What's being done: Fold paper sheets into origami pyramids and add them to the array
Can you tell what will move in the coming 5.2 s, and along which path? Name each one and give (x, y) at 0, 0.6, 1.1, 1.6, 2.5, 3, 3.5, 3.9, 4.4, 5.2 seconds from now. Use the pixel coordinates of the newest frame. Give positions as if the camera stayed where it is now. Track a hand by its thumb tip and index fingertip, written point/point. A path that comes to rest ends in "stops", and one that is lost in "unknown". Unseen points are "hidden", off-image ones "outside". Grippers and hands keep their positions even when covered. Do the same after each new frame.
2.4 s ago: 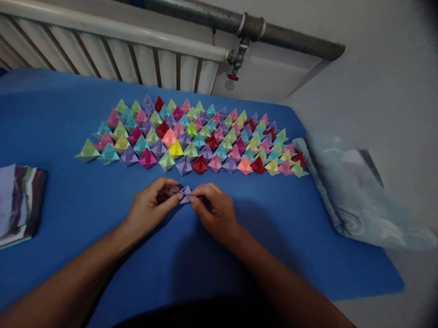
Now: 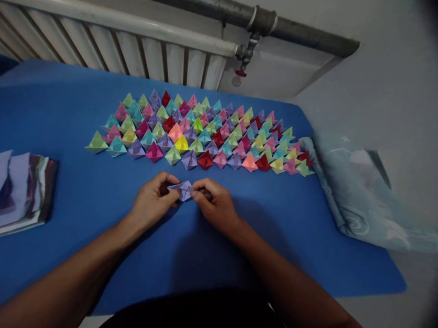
small lavender origami pyramid: (183, 190) (183, 194) (184, 200) (188, 199) (186, 204) (188, 194) (187, 195) (190, 200) (188, 200) (187, 190)
left hand: (182, 190)/(179, 184) (184, 188)/(183, 181) (184, 195)/(186, 193) (186, 193)/(188, 191) (183, 193)/(184, 198) (172, 184)/(176, 179) (179, 198)/(180, 180) (173, 186)/(173, 177) (168, 186)/(172, 182) (170, 187)/(173, 182)
right hand: (192, 191)/(191, 194) (194, 194)/(188, 189) (193, 195)/(189, 184) (193, 194)/(186, 193) (192, 193)/(188, 196) (207, 186)/(197, 183) (205, 193)/(188, 178) (209, 195)/(193, 183) (187, 199)/(186, 197) (186, 194)/(187, 188)

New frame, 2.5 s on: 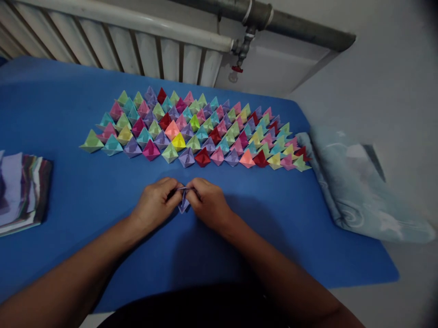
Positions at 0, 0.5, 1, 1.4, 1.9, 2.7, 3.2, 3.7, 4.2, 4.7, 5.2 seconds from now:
small lavender origami pyramid: (184, 200) (186, 191) (185, 192) (188, 197) (186, 196) (185, 187) (183, 189) (182, 187) (185, 188) (180, 188) (179, 188)
left hand: (181, 190)/(182, 195) (170, 181)/(174, 176) (177, 195)/(178, 178) (171, 183)/(171, 175) (166, 183)/(170, 179) (168, 184)/(171, 179) (177, 185)/(174, 190) (172, 180)/(173, 187) (171, 180)/(170, 188) (169, 179)/(168, 182) (167, 178)/(166, 180)
right hand: (190, 190)/(186, 193) (205, 182)/(195, 180) (203, 190)/(186, 175) (207, 191)/(191, 180) (185, 196)/(184, 194) (184, 191)/(185, 185) (197, 188)/(191, 187) (186, 203)/(182, 202) (186, 198)/(181, 203) (180, 202)/(180, 198) (180, 201)/(181, 197)

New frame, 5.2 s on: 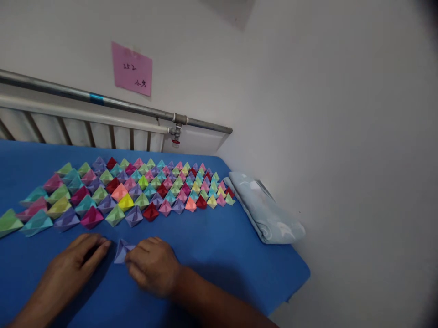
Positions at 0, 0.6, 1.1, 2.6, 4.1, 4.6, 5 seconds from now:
small lavender origami pyramid: (123, 251) (125, 246) (115, 229) hidden (82, 163) stops
left hand: (109, 243)/(108, 246) (108, 236)/(104, 250) (109, 255)/(108, 264) (112, 252)/(117, 255) (103, 244)/(101, 254) (137, 235)/(135, 241) (154, 234)/(149, 243)
right hand: (123, 267)/(125, 262) (136, 251)/(131, 259) (126, 235)/(122, 242) (80, 158)/(80, 161) (162, 251)/(155, 257) (165, 260)/(154, 268) (162, 260)/(150, 264)

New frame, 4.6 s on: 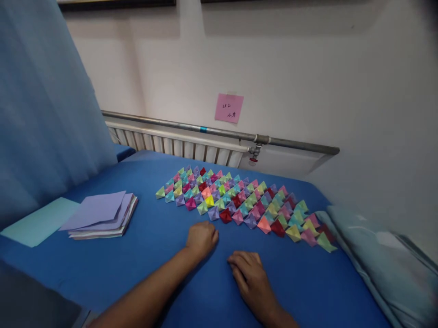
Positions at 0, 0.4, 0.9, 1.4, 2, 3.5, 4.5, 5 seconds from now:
lavender paper sheet: (97, 210) (97, 210) (97, 210) hidden hidden (100, 206) (187, 281) (185, 285)
left hand: (215, 230)/(212, 234) (227, 235)/(222, 241) (225, 236)/(218, 241) (224, 230)/(209, 235) (222, 230)/(208, 235) (99, 214)/(100, 217) (170, 319)/(180, 319) (163, 316)/(173, 314)
right hand: (236, 261)/(227, 261) (234, 258)/(224, 256) (215, 252)/(212, 254) (212, 258)/(213, 256) (207, 254)/(209, 252) (212, 251)/(211, 253) (222, 261)/(219, 266) (211, 311)/(209, 306)

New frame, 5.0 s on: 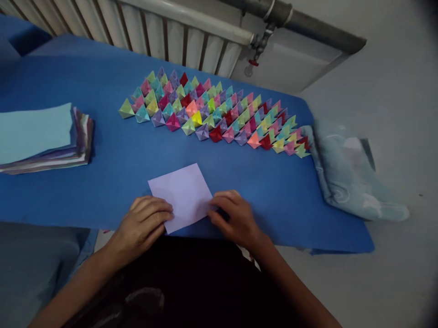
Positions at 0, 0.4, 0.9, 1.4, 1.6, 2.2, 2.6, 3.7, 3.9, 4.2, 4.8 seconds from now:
lavender paper sheet: (181, 196) (192, 198) (207, 193) (201, 205) (202, 199) (200, 186) (200, 188) (197, 186) stops
left hand: (165, 219)/(174, 216) (169, 214)/(169, 193) (186, 196)/(179, 191) (174, 189)/(176, 185) (177, 191)/(176, 184) (203, 201)/(211, 197) (202, 202)/(205, 197) (205, 200)/(200, 200) (204, 198)/(197, 200) (203, 197)/(194, 201) (197, 197)/(197, 191)
right hand: (209, 209)/(206, 206) (213, 208)/(204, 205) (225, 194)/(221, 189) (231, 201)/(220, 196) (231, 205)/(222, 191) (220, 200)/(215, 186) (218, 202)/(215, 203) (223, 199)/(221, 200) (222, 197)/(223, 201) (223, 197)/(225, 202) (226, 197)/(228, 201)

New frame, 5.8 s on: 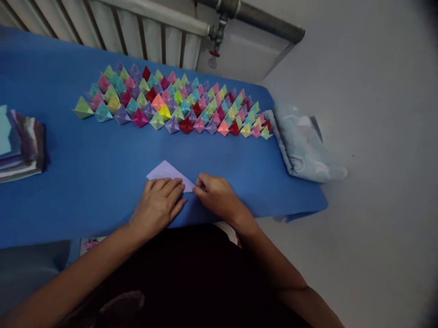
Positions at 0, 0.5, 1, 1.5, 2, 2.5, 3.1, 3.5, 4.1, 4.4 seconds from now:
lavender paper sheet: (169, 175) (183, 200) (184, 194) (186, 194) (186, 191) (184, 185) (184, 185) (184, 184) (179, 186) (178, 186)
left hand: (184, 196)/(186, 184) (179, 185)/(179, 186) (166, 187)/(170, 182) (173, 197)/(180, 195) (179, 200)/(182, 198) (179, 197)/(180, 196) (179, 192)/(174, 197) (178, 193)/(189, 191) (157, 206)/(181, 196) (153, 210)/(175, 200)
right hand: (197, 186)/(196, 189) (189, 183)/(188, 167) (185, 179)/(180, 170) (199, 202)/(190, 187) (206, 203)/(197, 197) (205, 196)/(202, 198) (203, 194)/(205, 199) (205, 195)/(201, 196) (197, 196)/(194, 200) (198, 197)/(195, 201)

